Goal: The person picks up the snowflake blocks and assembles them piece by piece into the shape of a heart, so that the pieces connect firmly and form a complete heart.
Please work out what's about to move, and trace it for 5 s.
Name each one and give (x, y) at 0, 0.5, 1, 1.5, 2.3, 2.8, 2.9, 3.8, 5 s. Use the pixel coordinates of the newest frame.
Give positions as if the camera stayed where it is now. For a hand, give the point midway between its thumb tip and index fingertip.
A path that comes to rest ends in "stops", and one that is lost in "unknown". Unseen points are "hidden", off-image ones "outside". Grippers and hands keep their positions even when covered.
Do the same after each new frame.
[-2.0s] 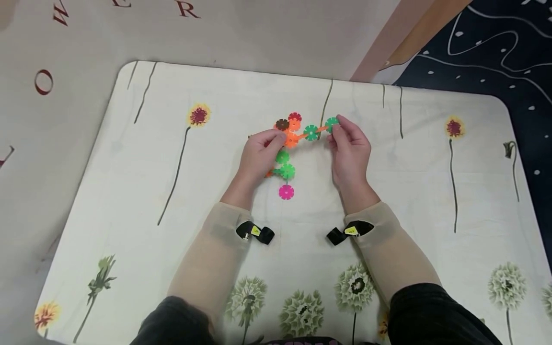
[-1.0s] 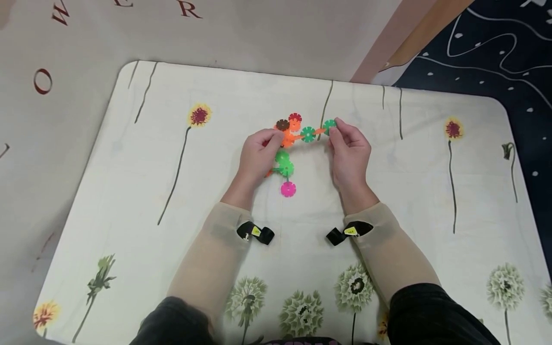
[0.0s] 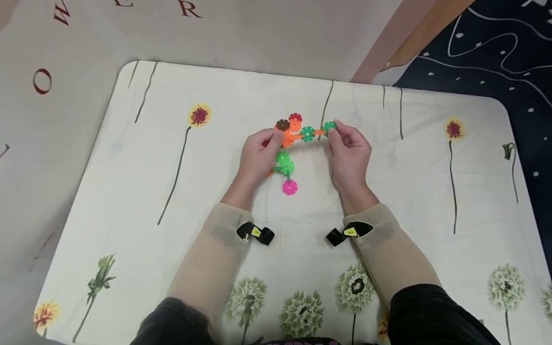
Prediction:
multicolored snowflake block chain: (287, 144) (287, 144) (288, 144) (280, 135) (273, 127) (289, 113) (293, 109) (264, 95) (268, 96)
light green snowflake block: (282, 157) (282, 157) (282, 157) (282, 157) (282, 157) (282, 157) (282, 157) (284, 156) (298, 149)
left hand: (276, 138) (277, 138) (276, 137) (265, 129) (256, 120) (275, 130) (283, 139) (274, 130) (277, 133)
right hand: (325, 124) (325, 124) (327, 121) (287, 160) (281, 161) (295, 143) (297, 140) (276, 169) (294, 153)

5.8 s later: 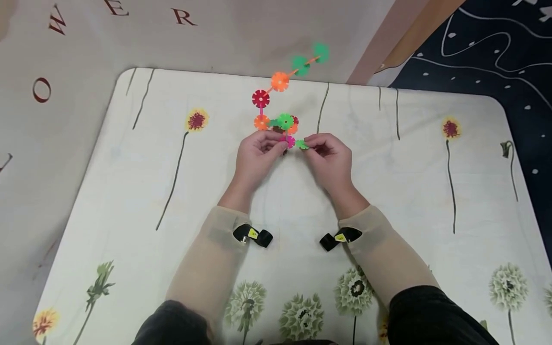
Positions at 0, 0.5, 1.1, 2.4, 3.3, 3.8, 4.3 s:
multicolored snowflake block chain: (273, 103) (276, 105) (279, 105) (263, 101) stops
light green snowflake block: (301, 145) (303, 145) (304, 146) (296, 138) stops
brown snowflake block: (281, 147) (281, 147) (281, 147) (281, 147) (287, 168) (310, 135) (307, 136)
right hand: (296, 145) (298, 144) (297, 144) (284, 150) (277, 167) (307, 133) (304, 134)

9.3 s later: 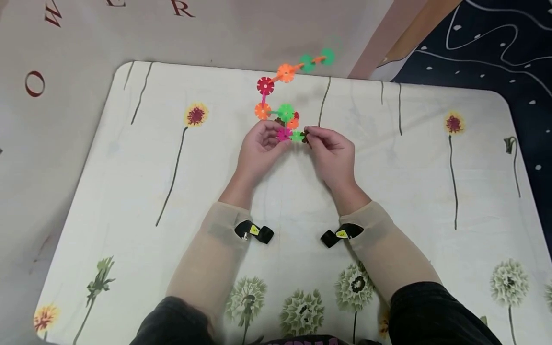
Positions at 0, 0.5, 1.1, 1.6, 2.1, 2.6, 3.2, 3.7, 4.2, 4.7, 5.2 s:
multicolored snowflake block chain: (275, 94) (269, 98) (255, 99) (249, 98) (245, 99) (248, 99) (262, 100) stops
light green snowflake block: (298, 137) (288, 142) (278, 136) (274, 133) (273, 132) (274, 134) (281, 139) stops
brown snowflake block: (306, 137) (297, 141) (291, 134) (287, 131) (286, 130) (287, 132) (292, 138) (295, 139) (294, 139) stops
orange snowflake block: hidden hidden hidden hidden (286, 146) (293, 149) (304, 135) (307, 133) (306, 135) (304, 136) (300, 138)
right hand: (301, 132) (292, 138) (292, 135) (270, 158) (277, 156) (287, 146) (296, 135) (301, 125) (298, 131) (298, 129) (294, 133)

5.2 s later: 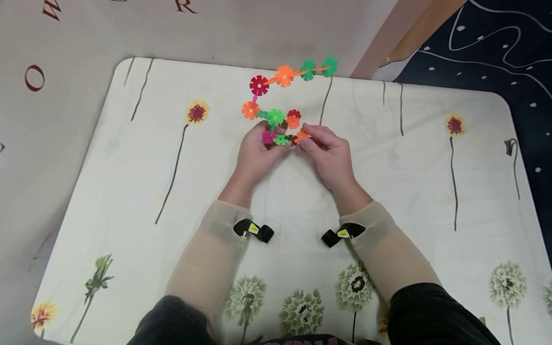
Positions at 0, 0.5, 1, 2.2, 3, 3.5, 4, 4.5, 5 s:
multicolored snowflake block chain: (267, 102) (261, 100) (266, 98) (265, 98) (270, 100) (272, 100) (274, 101) (257, 96) (252, 95)
light green snowflake block: (281, 140) (278, 136) (279, 136) (279, 135) (281, 137) (281, 138) (281, 139) (273, 131) (271, 130)
brown snowflake block: (292, 140) (289, 134) (290, 135) (291, 134) (292, 137) (292, 138) (290, 140) (285, 129) (282, 127)
orange snowflake block: (302, 137) (299, 129) (301, 133) (300, 132) (302, 134) (301, 135) (299, 138) (294, 125) (292, 122)
orange snowflake block: (293, 122) (293, 122) (293, 123) (304, 143) (315, 129) (312, 131) (308, 134) (305, 120) (302, 116)
left hand: (280, 136) (278, 129) (277, 127) (276, 128) (278, 129) (279, 132) (279, 133) (270, 126) (268, 123)
right hand: (296, 132) (288, 141) (279, 148) (298, 134) (312, 125) (307, 127) (305, 128) (290, 139) (273, 153)

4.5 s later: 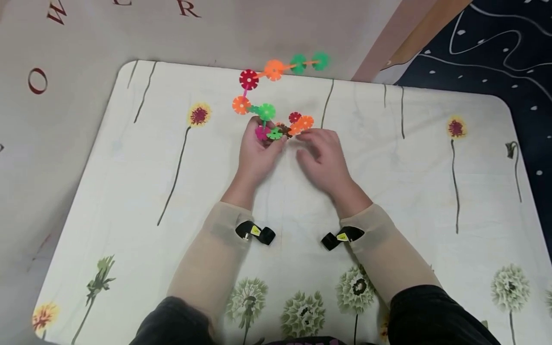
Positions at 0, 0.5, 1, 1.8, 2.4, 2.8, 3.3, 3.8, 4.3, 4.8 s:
multicolored snowflake block chain: (259, 99) (254, 97) (254, 98) (254, 99) (264, 101) (266, 101) (269, 102) (270, 102) (274, 101) (266, 100)
brown snowflake block: hidden hidden hidden (311, 145) (327, 121) (323, 123) (321, 124) (319, 123) (322, 122) (318, 122)
right hand: (292, 142) (275, 155) (270, 159) (294, 140) (324, 118) (321, 119) (319, 119) (318, 116) (319, 116) (314, 119)

